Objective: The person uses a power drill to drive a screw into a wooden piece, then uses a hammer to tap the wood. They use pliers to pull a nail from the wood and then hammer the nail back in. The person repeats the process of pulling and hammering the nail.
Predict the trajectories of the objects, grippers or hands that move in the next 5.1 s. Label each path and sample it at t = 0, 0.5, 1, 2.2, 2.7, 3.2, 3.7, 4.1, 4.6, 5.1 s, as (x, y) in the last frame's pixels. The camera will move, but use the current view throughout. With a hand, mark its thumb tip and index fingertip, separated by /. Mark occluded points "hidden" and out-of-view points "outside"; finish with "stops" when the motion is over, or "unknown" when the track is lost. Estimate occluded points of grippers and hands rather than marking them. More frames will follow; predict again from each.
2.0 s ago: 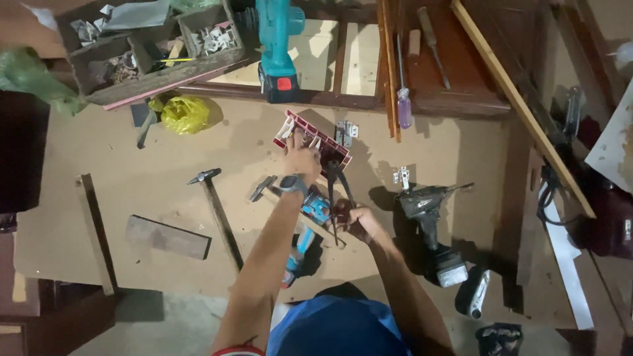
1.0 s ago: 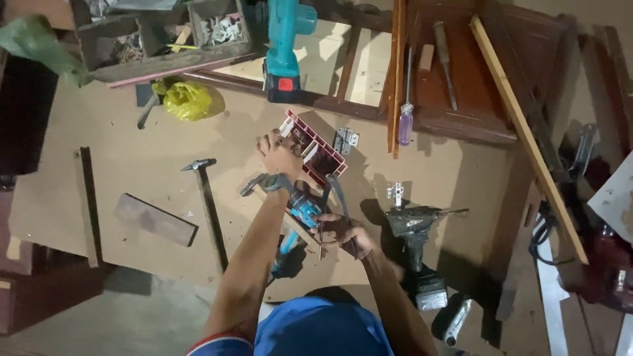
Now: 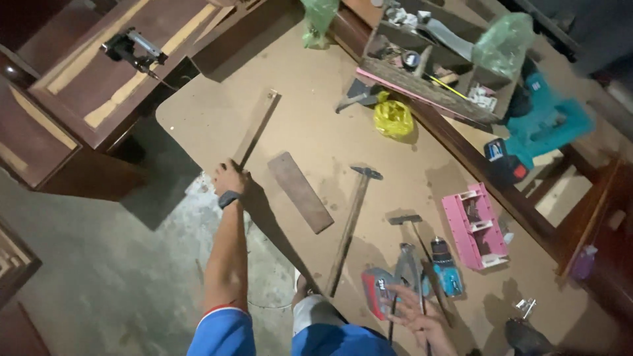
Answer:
long metal pincers: (408, 292) (343, 217) (369, 206) (377, 214) (393, 216) (361, 203) (357, 200) (408, 236) (461, 269) (446, 271)
thin wooden strip with nails: (249, 136) (276, 167) (289, 182) (275, 183) (305, 213) (299, 216) (280, 175) (276, 175) (272, 171) (311, 207)
left hand: (243, 170)/(231, 165) (256, 196)/(250, 190) (267, 199)/(264, 194) (250, 193)/(248, 189) (280, 216)/(274, 219) (285, 225)/(277, 231) (278, 186)/(276, 192) (270, 190)/(261, 192) (264, 191)/(256, 190) (293, 217)/(286, 212)
right hand: (404, 316)/(390, 285) (354, 257)/(330, 213) (387, 254)/(351, 202) (398, 268)/(356, 208) (381, 231)/(371, 216) (359, 196)/(341, 202) (350, 203)/(349, 194) (410, 229)/(400, 234) (462, 267)/(444, 247) (443, 293)/(417, 250)

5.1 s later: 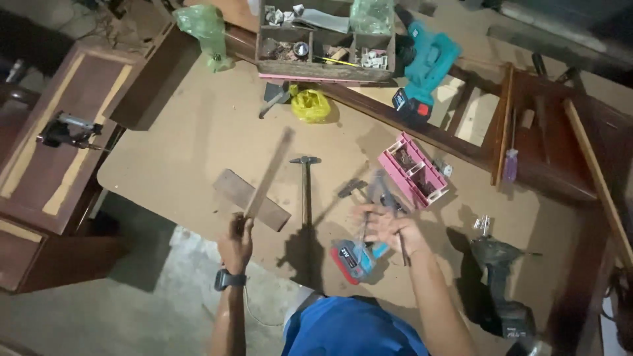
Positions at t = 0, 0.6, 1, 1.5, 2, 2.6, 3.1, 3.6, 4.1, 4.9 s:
long metal pincers: (385, 213) (344, 208) (347, 207) (343, 200) (332, 194) (418, 213) (411, 210) (355, 213) (331, 203) (330, 201)
thin wooden strip with nails: (254, 203) (259, 216) (242, 218) (242, 214) (283, 205) (210, 212) (225, 199) (193, 158) (202, 150) (205, 174)
left hand: (249, 220)/(241, 218) (240, 235)/(239, 231) (219, 237)/(222, 234) (231, 229)/(223, 235) (272, 223)/(279, 239) (214, 231)/(221, 234) (228, 212)/(232, 211) (196, 171)/(194, 169) (199, 147)/(215, 148) (227, 168)/(225, 168)
right hand: (387, 232)/(357, 205) (360, 238)/(322, 210) (354, 233)/(326, 201) (342, 219)/(329, 211) (331, 208)/(329, 199) (410, 206)/(410, 187) (415, 216)/(410, 186) (346, 221)/(349, 206) (321, 217)/(325, 194) (293, 192)/(298, 181)

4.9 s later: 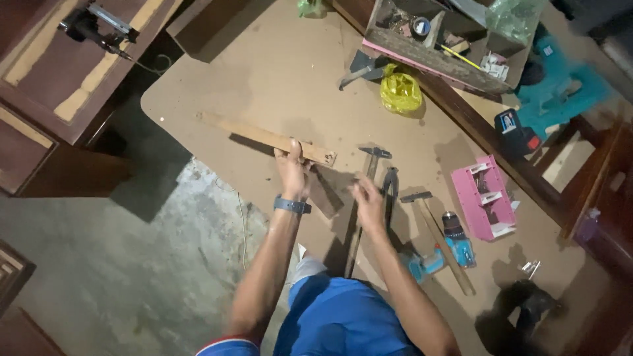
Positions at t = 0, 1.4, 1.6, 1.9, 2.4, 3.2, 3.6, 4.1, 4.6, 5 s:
thin wooden strip with nails: (269, 138) (288, 209) (288, 206) (292, 200) (296, 202) stops
long wooden-handled hammer: (360, 213) (362, 211) (360, 210) (368, 213) (364, 217) (349, 209) (354, 204) (355, 201) (348, 206) (345, 208)
left hand: (296, 140)/(290, 138) (287, 206)/(280, 205) (288, 193)/(286, 196) (300, 189)/(295, 196) (299, 191)/(300, 199) stops
right hand: (359, 187)/(363, 175) (342, 235)/(365, 214) (349, 235)/(360, 218) (360, 218)/(357, 217) (356, 216)/(354, 218) (344, 201)/(343, 208) (346, 201)/(347, 208) (350, 205)/(349, 212) (341, 201)/(347, 207) (338, 203)/(344, 203)

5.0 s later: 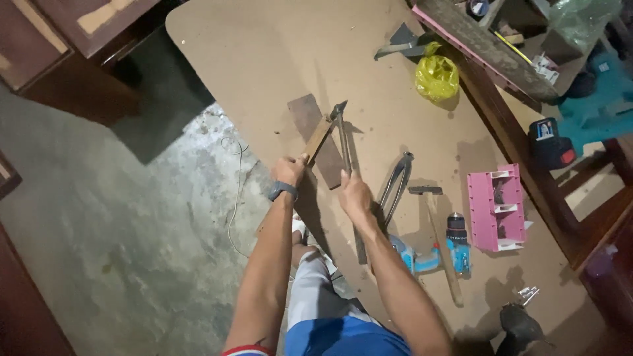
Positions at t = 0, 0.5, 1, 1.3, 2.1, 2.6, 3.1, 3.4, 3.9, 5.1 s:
thin wooden strip with nails: (298, 168) (297, 170) (297, 168) (296, 169) (296, 173) (294, 171) (290, 172) (283, 164) (280, 164) (293, 174)
long wooden-handled hammer: (350, 182) (357, 173) (354, 168) (349, 168) (342, 168) (342, 176) (335, 172) (336, 166) (327, 170) (327, 160)
left hand: (306, 155)/(302, 165) (306, 154)/(302, 165) (305, 154)/(301, 167) (306, 154)/(299, 165) (304, 155)/(302, 166) (303, 157)/(303, 167) (298, 152)/(298, 160) (300, 142)/(293, 155) (300, 138)/(292, 149) (300, 157)/(302, 162)
right hand: (344, 173)/(350, 177) (354, 173)/(356, 176) (352, 172)/(350, 179) (347, 171)/(348, 180) (347, 177)/(347, 186) (344, 174)/(351, 176) (341, 184)/(346, 191) (345, 179)/(346, 188) (340, 179)/(343, 191) (345, 178)/(346, 183)

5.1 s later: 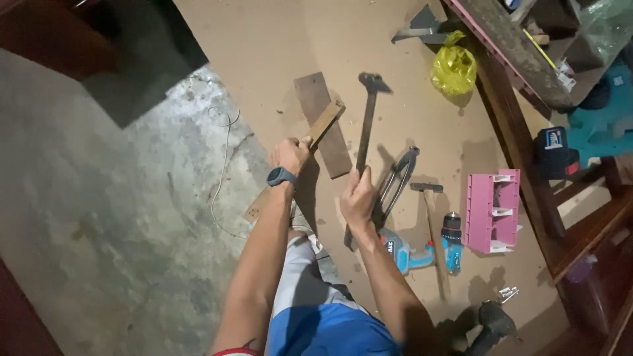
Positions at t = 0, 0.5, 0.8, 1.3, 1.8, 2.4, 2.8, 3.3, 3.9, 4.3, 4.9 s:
long metal pincers: (396, 182) (396, 182) (396, 182) (396, 182) (396, 182) (394, 184) (420, 172) (437, 188) (448, 173) (437, 169) (414, 149)
thin wooden strip with nails: (295, 160) (293, 161) (295, 161) (292, 163) (302, 164) (313, 138) (339, 127) (317, 97) (297, 88) (291, 92) (316, 90)
long wooden-handled hammer: (361, 162) (352, 176) (358, 168) (349, 172) (370, 191) (364, 200) stops
left hand: (304, 143)/(304, 149) (304, 142)/(302, 148) (304, 139)/(303, 146) (306, 139)/(303, 147) (301, 133)/(316, 164) (313, 96)/(345, 129) (344, 110)/(351, 123) (344, 91)/(357, 94) (339, 78)/(344, 79) (345, 80)/(344, 82) (365, 83)/(350, 73)
right hand: (352, 171)/(351, 176) (346, 168)/(349, 178) (348, 170)/(349, 176) (345, 165)/(347, 172) (360, 190)/(376, 183) (397, 184)/(394, 189) (401, 195)/(404, 171) (452, 268)/(411, 169) (478, 262)/(427, 154) (460, 247)/(419, 154) (402, 166)/(385, 159)

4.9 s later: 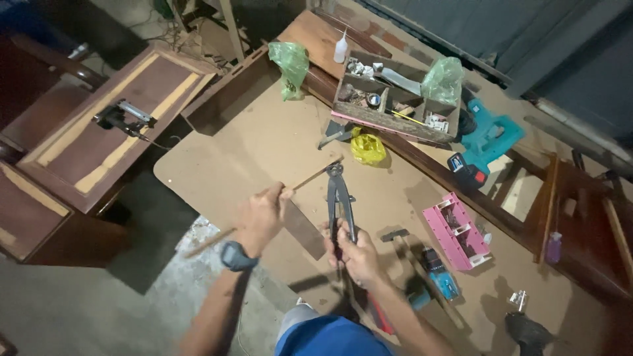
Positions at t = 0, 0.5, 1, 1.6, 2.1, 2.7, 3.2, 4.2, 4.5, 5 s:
long metal pincers: (341, 215) (341, 213) (442, 277) (455, 275) (420, 270) (376, 252) (374, 249) (367, 245) (360, 247) (338, 233)
thin wooden strip with nails: (265, 207) (284, 207) (252, 237) (283, 246) (295, 250) (281, 234) (277, 229) (265, 227) (265, 223) (282, 221)
left hand: (290, 191)/(283, 188) (286, 187)/(294, 202) (254, 223)/(261, 238) (284, 233)/(291, 244) (302, 239)/(305, 255) (293, 228)/(288, 240) (298, 220)/(286, 236) (294, 218)/(285, 220) (290, 214)/(282, 218) (293, 210)/(289, 217)
right hand: (338, 229)/(328, 229) (336, 221)/(335, 218) (444, 272)/(430, 272) (448, 293)/(453, 269) (423, 316)/(399, 269) (409, 299)/(353, 255) (407, 298)/(352, 253) (384, 274)/(362, 248) (359, 255)/(337, 244) (334, 240)/(320, 234)

